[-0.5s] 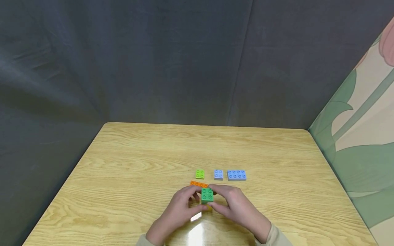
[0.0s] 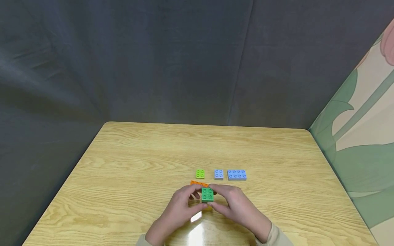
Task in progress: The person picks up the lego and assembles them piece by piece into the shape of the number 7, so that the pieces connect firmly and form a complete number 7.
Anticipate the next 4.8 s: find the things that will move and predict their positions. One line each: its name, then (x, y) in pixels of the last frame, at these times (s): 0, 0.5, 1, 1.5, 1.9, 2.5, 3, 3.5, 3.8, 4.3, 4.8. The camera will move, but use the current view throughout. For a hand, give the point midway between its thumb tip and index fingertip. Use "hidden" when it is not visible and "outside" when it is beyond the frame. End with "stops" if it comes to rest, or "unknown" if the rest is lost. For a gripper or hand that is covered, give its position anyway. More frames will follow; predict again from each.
right hand: (210, 197) (210, 197) (210, 198) (212, 196) (216, 195) (220, 189) (217, 186) (215, 184) (215, 184) (212, 185) (210, 185)

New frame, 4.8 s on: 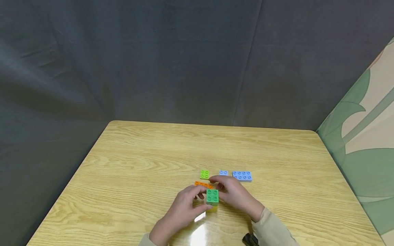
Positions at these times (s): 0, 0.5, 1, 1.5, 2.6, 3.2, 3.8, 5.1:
orange rectangular lego brick: (204, 185) (204, 185) (204, 185) (204, 185) (211, 185) (221, 182) (223, 184) (215, 193)
right hand: (214, 186) (213, 188) (213, 188) (213, 188) (221, 187) (231, 185) (233, 187) (225, 193)

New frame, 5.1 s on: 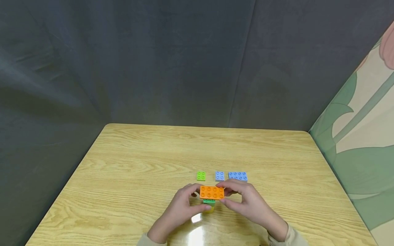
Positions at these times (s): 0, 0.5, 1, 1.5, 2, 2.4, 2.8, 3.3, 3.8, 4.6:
orange rectangular lego brick: (212, 193) (209, 194) (205, 195) stops
right hand: (222, 193) (219, 195) (214, 196) (210, 196) stops

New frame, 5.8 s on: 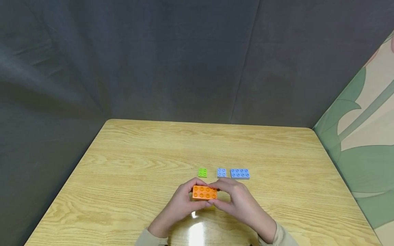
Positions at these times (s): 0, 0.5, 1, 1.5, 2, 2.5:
left hand: (214, 196) (210, 196) (207, 192) (206, 179) (206, 173) (205, 170)

